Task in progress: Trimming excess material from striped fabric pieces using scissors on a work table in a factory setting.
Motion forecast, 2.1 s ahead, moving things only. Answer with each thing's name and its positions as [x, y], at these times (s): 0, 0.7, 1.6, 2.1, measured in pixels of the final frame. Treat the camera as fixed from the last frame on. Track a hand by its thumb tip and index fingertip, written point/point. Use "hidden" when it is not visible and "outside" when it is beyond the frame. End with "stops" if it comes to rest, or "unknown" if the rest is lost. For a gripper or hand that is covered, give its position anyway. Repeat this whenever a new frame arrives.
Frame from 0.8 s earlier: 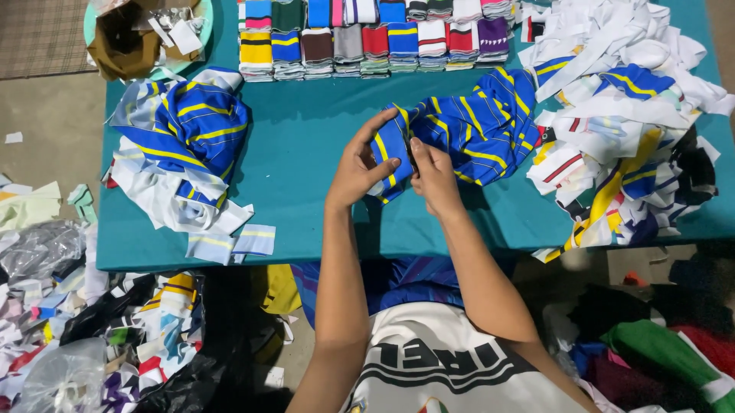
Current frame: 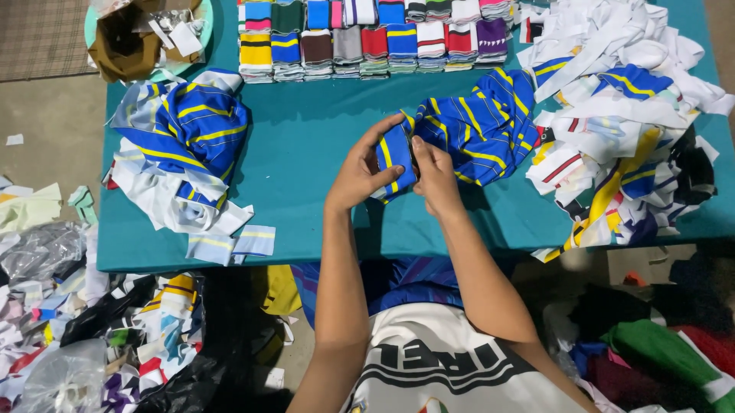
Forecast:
left hand: [405, 168]/[398, 113] [388, 137]/[381, 109] [390, 148]/[379, 111] [381, 136]/[378, 136]
right hand: [412, 134]/[410, 163] [411, 139]/[402, 166] [410, 138]/[395, 162] [408, 140]/[395, 164]

